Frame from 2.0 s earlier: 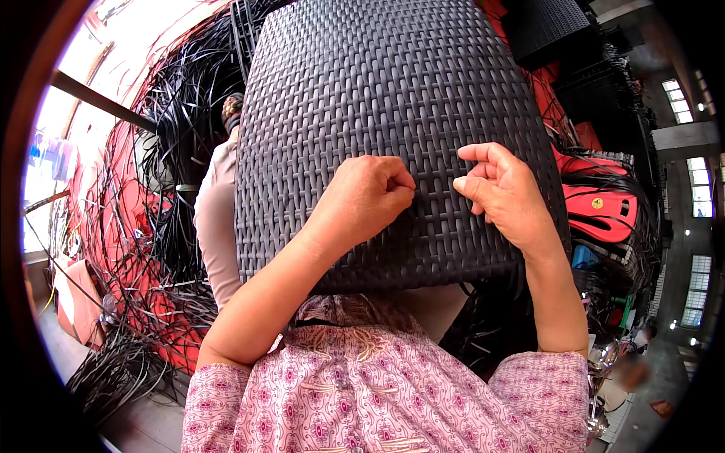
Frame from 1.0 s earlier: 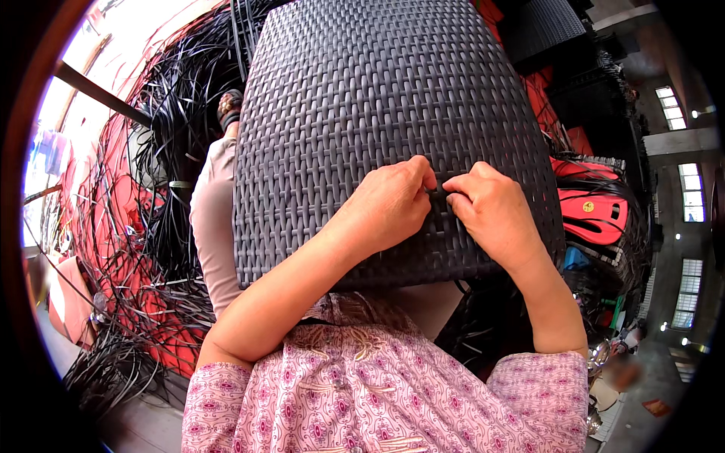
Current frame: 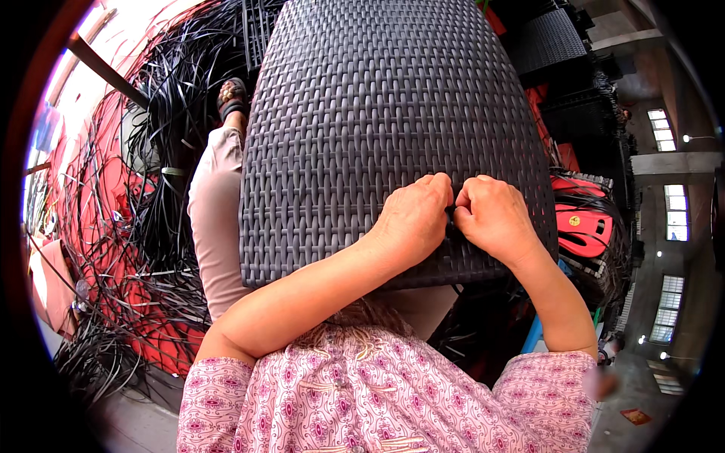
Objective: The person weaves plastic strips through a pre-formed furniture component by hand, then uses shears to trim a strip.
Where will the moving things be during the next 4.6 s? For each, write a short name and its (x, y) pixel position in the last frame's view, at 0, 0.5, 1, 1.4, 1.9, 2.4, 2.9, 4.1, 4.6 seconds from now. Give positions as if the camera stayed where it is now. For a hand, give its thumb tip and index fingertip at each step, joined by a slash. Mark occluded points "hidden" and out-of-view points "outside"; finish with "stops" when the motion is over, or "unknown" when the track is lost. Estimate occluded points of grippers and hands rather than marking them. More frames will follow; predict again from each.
black plastic weaving strip: (451, 210) (454, 205) (452, 205) (456, 202) (445, 215) (435, 206) (467, 204) (440, 198) (439, 197)
left hand: (434, 205)/(438, 200) (439, 211)/(442, 197) (436, 214)/(439, 200) (437, 211)/(439, 199) (431, 212)/(431, 206) (426, 212)/(422, 197) (416, 183)/(416, 177) (431, 207)/(427, 193) (430, 206)/(428, 195)
right hand: (463, 208)/(468, 206) (462, 210)/(469, 199) (464, 208)/(472, 198) (472, 189)/(470, 188) (455, 214)/(464, 211) (455, 200)/(465, 197) (506, 201)/(515, 208) (549, 195)/(552, 183) (547, 199)/(544, 178)

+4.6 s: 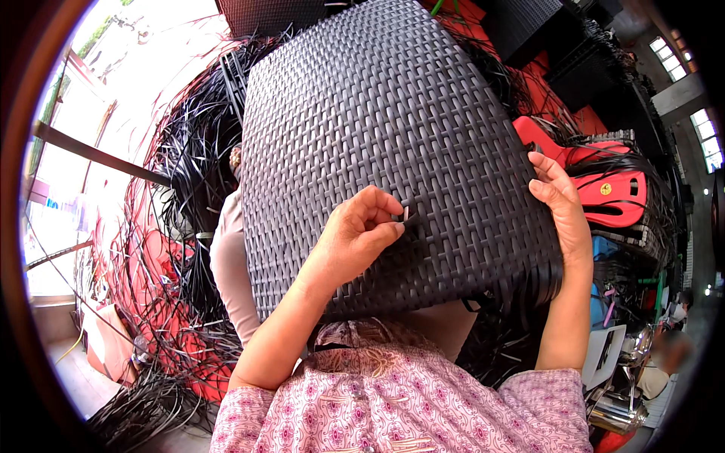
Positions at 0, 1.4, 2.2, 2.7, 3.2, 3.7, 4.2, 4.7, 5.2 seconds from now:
black plastic weaving strip: (406, 214) (407, 216) (408, 215) (408, 212) (409, 213) (410, 218) (420, 214) (414, 216) (414, 212)
left hand: (397, 226)/(395, 215) (405, 231)/(397, 228) (406, 233)/(400, 232) (413, 240)/(408, 238) (404, 230)/(398, 230) (409, 229)/(397, 230) (416, 224)/(404, 216) (408, 222)/(396, 214) (408, 219)/(400, 214)

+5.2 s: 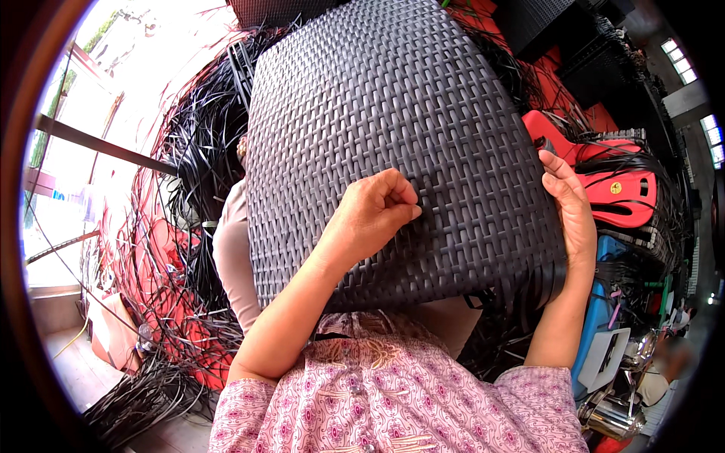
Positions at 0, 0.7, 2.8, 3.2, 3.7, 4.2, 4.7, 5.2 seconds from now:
black plastic weaving strip: (419, 204) (409, 208) (432, 206) (438, 203) (452, 208) (457, 206) (448, 203) (423, 204)
left hand: (413, 211)/(405, 206) (401, 212)/(398, 208) (422, 208)/(415, 203) (428, 201)/(424, 192) (450, 211)/(448, 200) (439, 212)/(439, 206) (443, 211)/(436, 204) (412, 207)/(407, 199)

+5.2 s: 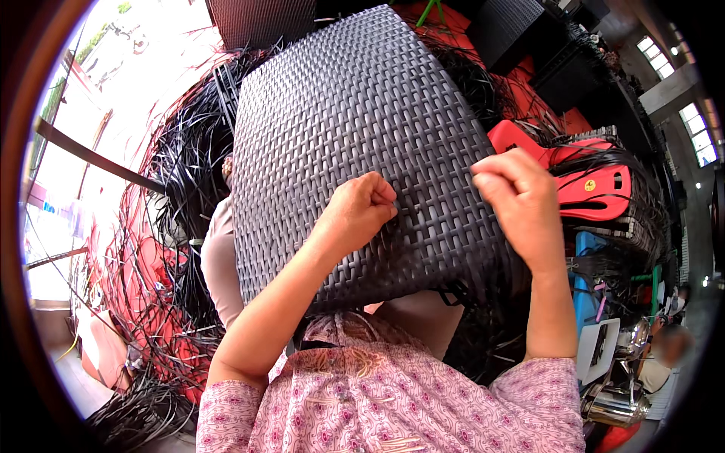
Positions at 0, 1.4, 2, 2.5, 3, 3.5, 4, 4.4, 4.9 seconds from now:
black plastic weaving strip: (400, 206) (414, 212) (414, 210) (430, 205) (433, 193) (405, 204) (418, 211) stops
left hand: (389, 209)/(385, 202) (402, 210)/(396, 209) (403, 213)/(400, 209) (383, 200)/(380, 195) (421, 195)/(427, 194) (399, 208)/(400, 202) (408, 215)/(406, 210) stops
right hand: (482, 178)/(480, 174) (430, 211)/(436, 207) (423, 213)/(424, 205) (450, 189)/(447, 178) (438, 184)/(439, 170) (477, 158)/(487, 129) (495, 171)/(493, 150) stops

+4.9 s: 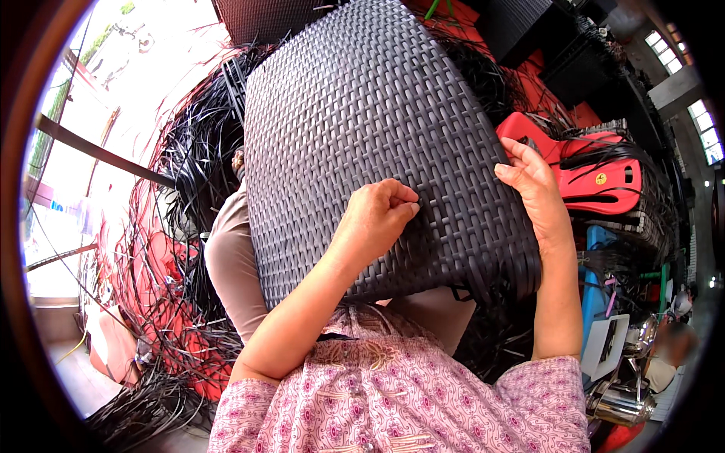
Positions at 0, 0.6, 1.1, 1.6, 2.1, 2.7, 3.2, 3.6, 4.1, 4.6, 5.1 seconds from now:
dark woven rattan panel: (372, 147) (374, 143) (371, 138) (361, 134) (363, 135) (364, 145) stops
black plastic weaving strip: (419, 202) (434, 201) (430, 202) (413, 201) (419, 204) (421, 205) (427, 205) (431, 204) (432, 210) (427, 206) (457, 180)
left hand: (413, 208)/(407, 203) (427, 203)/(415, 197) (420, 209)/(408, 208) (407, 206)/(396, 206) (413, 209)/(402, 205) (419, 212)/(407, 210) (421, 211)/(410, 210) (424, 209)/(416, 207) (423, 211)/(421, 207) (396, 190)/(395, 185) (420, 178)/(429, 170)
right hand: (499, 165)/(497, 143) (498, 166)/(497, 143) (492, 173)/(494, 146) (475, 173)/(483, 146) (478, 172)/(484, 145) (474, 209)/(477, 200) (444, 216)/(446, 211) (446, 210)/(450, 208) (439, 217)/(444, 203) (459, 197)/(456, 180) (506, 156)/(507, 132)

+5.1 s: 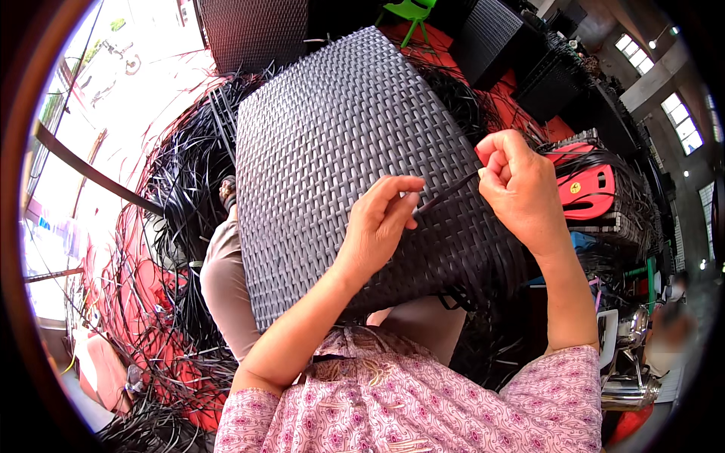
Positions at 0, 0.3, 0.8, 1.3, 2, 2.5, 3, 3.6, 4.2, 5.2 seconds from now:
black plastic weaving strip: (446, 194) (442, 183) (408, 211) (405, 212) (408, 213) (419, 207) (395, 190) (405, 217) (412, 222) (426, 211)
left hand: (413, 195)/(420, 188) (424, 188)/(432, 187) (401, 210)/(393, 229) (401, 216)/(391, 235) (404, 209)/(399, 226) (416, 197)/(420, 203) (379, 178)/(397, 182) (403, 221)/(401, 219) (408, 225)/(405, 227) (423, 216)/(416, 211)
right hand: (486, 170)/(486, 149) (463, 172)/(465, 148) (475, 172)/(470, 161) (473, 173)/(464, 162) unknown

